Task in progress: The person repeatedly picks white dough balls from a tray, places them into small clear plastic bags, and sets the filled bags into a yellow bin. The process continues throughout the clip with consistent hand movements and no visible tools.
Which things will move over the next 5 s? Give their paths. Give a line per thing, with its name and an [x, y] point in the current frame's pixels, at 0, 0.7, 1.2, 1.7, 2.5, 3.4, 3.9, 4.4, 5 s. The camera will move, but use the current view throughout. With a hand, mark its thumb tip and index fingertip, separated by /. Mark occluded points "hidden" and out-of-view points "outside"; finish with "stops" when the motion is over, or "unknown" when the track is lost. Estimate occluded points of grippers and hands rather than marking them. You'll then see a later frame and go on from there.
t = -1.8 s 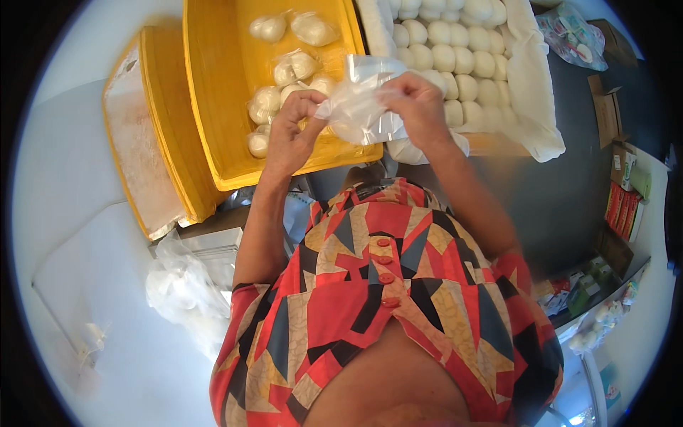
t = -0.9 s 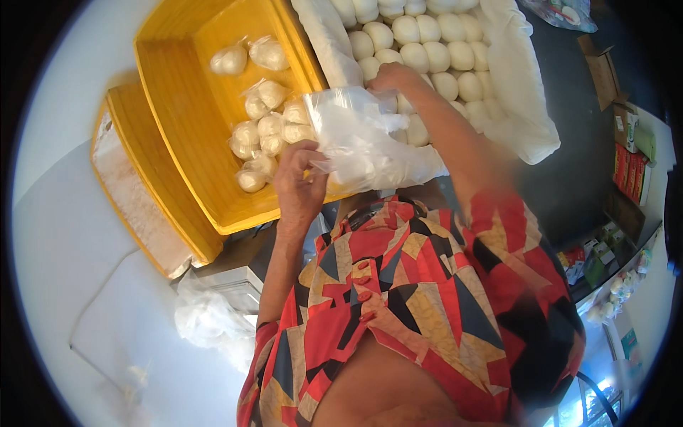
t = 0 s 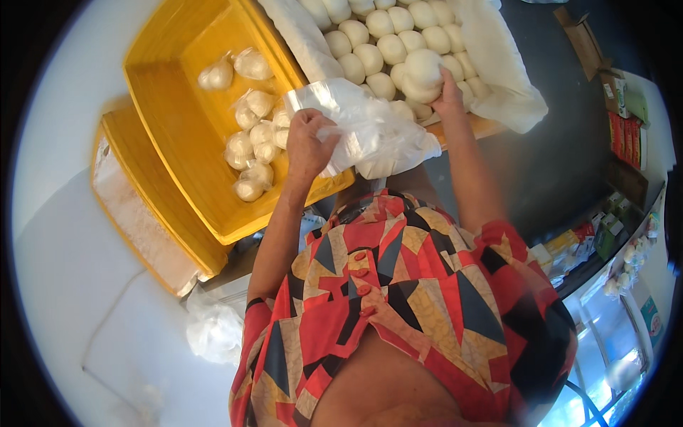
clear plastic bag: [368, 133] [307, 91] [308, 96] [297, 99] [308, 92] [321, 105] [321, 103] [332, 163] [204, 51]
joined white dough balls: [420, 75] [355, 119] [340, 121] [395, 123] [311, 104] [314, 115] [316, 107] [331, 170] [204, 51]
left hand: [336, 135]/[331, 126] [315, 119]/[317, 105] [312, 101]/[310, 93] [260, 98]/[260, 93] [293, 115]/[295, 107] [262, 113]/[276, 92] [252, 126]/[257, 135] [290, 163]/[287, 142] [244, 156]/[231, 141]
right hand: [439, 65]/[435, 69] [371, 93]/[350, 88] [354, 91]/[335, 97] [417, 104]/[384, 94] [301, 104]/[310, 84] [295, 95]/[298, 73] [341, 90]/[335, 76] [301, 153]/[291, 127] [315, 153]/[317, 143]

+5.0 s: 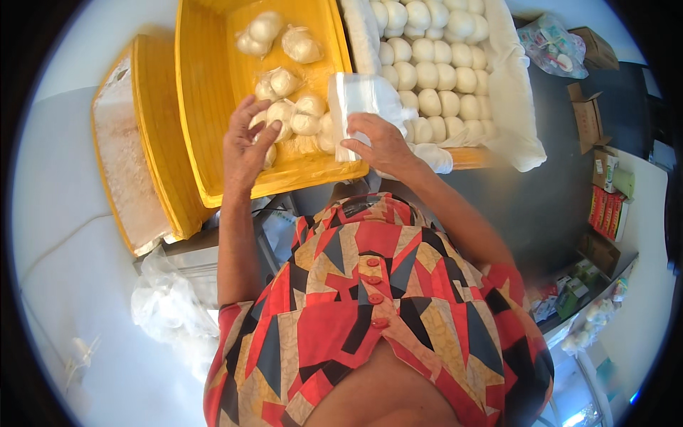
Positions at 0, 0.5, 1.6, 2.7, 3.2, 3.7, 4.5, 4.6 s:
clear plastic bag: hidden [365, 103] [349, 93] [415, 84] [325, 103] [292, 125] [365, 128] [356, 153]
left hand: [276, 124]/[265, 103] [319, 108]/[326, 109] [354, 117]/[351, 110] [396, 85]/[410, 93] [296, 87]/[308, 79] [230, 134]/[229, 117] [351, 133]/[347, 109] [347, 138]/[355, 121]
right hand: [348, 146]/[354, 137] [378, 103]/[373, 99] [354, 119]/[368, 116] [412, 111]/[406, 95] [395, 108]/[390, 106] [345, 131]/[336, 129] [375, 126]/[386, 129] [355, 155]/[365, 153]

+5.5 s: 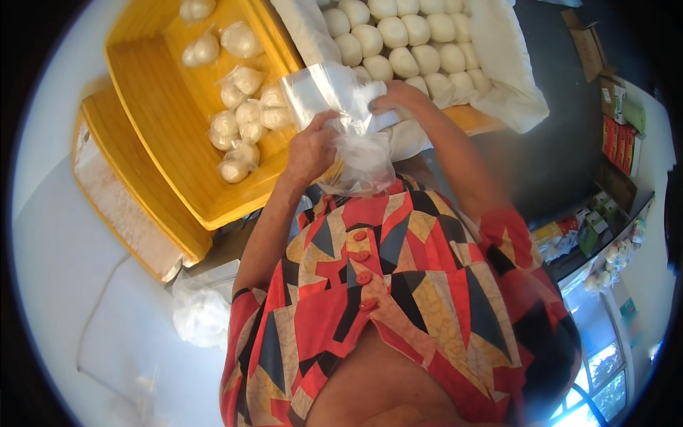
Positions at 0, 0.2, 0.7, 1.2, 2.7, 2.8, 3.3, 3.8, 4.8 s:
clear plastic bag: [357, 162] [358, 160] [344, 114] [339, 113] [274, 143] [278, 134] [298, 175] [281, 167] [235, 85]
joined white dough balls: [403, 91] [400, 93] [396, 86] [428, 80] [281, 145] [285, 138] [302, 176] [284, 169] [235, 85]
left hand: [331, 146]/[336, 139] [330, 142]/[335, 136] [308, 104]/[300, 79] [293, 107]/[286, 98] [290, 98]/[294, 75] [276, 99]/[284, 90] [286, 149]/[292, 117] [276, 158]/[268, 128] [281, 131]/[269, 114]
right hand: [375, 110]/[378, 99] [403, 83]/[401, 85] [378, 93]/[398, 72] [453, 94]/[431, 56] [277, 110]/[267, 69] [299, 95]/[293, 67] [327, 138]/[300, 112] [305, 139]/[275, 121] [343, 90]/[344, 85]

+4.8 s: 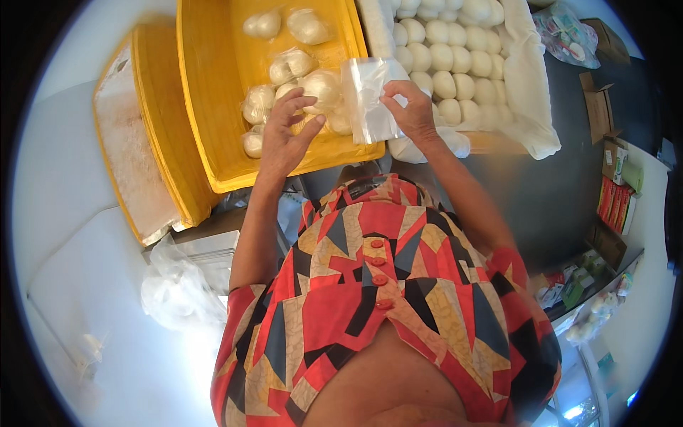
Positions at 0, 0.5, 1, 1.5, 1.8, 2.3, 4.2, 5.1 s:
clear plastic bag: [374, 98] [333, 87] [298, 110] [365, 82] [380, 65] [398, 63] [389, 48] [340, 58]
joined white dough balls: hidden hidden hidden outside outside outside [404, 43] [338, 60]
left hand: [321, 117]/[313, 99] [307, 76]/[306, 73] [248, 97]/[249, 95] [329, 92]/[322, 98] [370, 69]/[363, 34] [341, 72]/[326, 68] [333, 14]/[339, 30] [293, 68]/[314, 60]
right hand: [384, 98]/[387, 93] [369, 107]/[368, 92] [342, 106]/[334, 106] [402, 66]/[416, 75] [392, 61]/[411, 64] outside [442, 81]/[451, 68] [383, 67]/[361, 40]

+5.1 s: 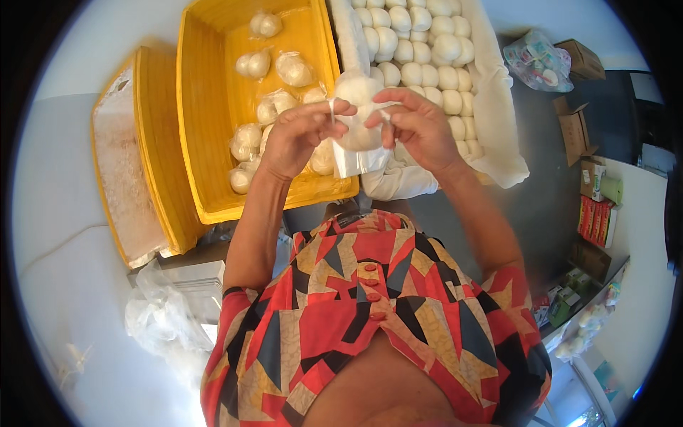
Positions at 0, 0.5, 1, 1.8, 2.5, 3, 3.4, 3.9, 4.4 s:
clear plastic bag: [357, 111] [283, 123] [280, 95] stops
joined white dough balls: [357, 111] [283, 116] [280, 95] stops
clear plastic bag: hidden hidden [357, 142] [354, 146] [367, 152] [403, 156] [516, 137] [377, 142] [318, 138]
left hand: [322, 114]/[338, 110] [258, 134]/[242, 114] [276, 145]/[262, 123] [345, 126]/[341, 119] [363, 147]/[360, 145] [333, 134]/[330, 123] [394, 162]/[392, 142] [347, 111]/[368, 113] [284, 114]/[303, 109]
right hand: [390, 120]/[374, 98] [329, 130]/[327, 90] [357, 153]/[358, 143] [372, 141]/[371, 131] [367, 149]/[373, 153] [421, 133]/[421, 129] [541, 118]/[538, 111] [397, 162]/[399, 151] [364, 142]/[355, 139]

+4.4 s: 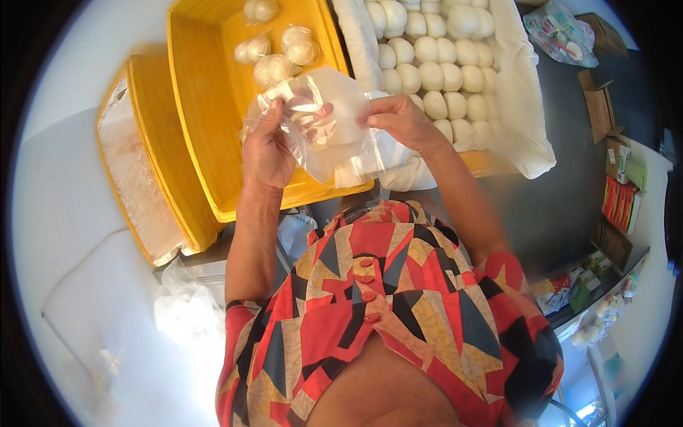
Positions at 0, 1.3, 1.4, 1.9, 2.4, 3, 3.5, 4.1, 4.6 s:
clear plastic bag: [318, 120] [402, 107] [403, 113] [403, 115] [395, 89] [390, 108] [393, 115] [382, 157] [372, 177]
joined white dough balls: [470, 21] [470, 21] [471, 21] [468, 30] [488, 59] [403, 94] [391, 107] [381, 165] [371, 185]
left hand: [276, 102]/[297, 92] [368, 81]/[365, 73] [371, 85]/[368, 79] [368, 93]/[363, 88] [365, 65]/[359, 65] [369, 77]/[353, 83] [346, 78]/[352, 93] [371, 130]/[370, 134] [360, 170]/[372, 144]
right hand: [369, 118]/[359, 115] [454, 45]/[471, 36] [450, 33]/[473, 22] [466, 39]/[467, 22] [485, 85]/[485, 47] [431, 127]/[443, 111] [442, 131]/[442, 129] [406, 137]/[404, 108] [383, 165]/[365, 136]

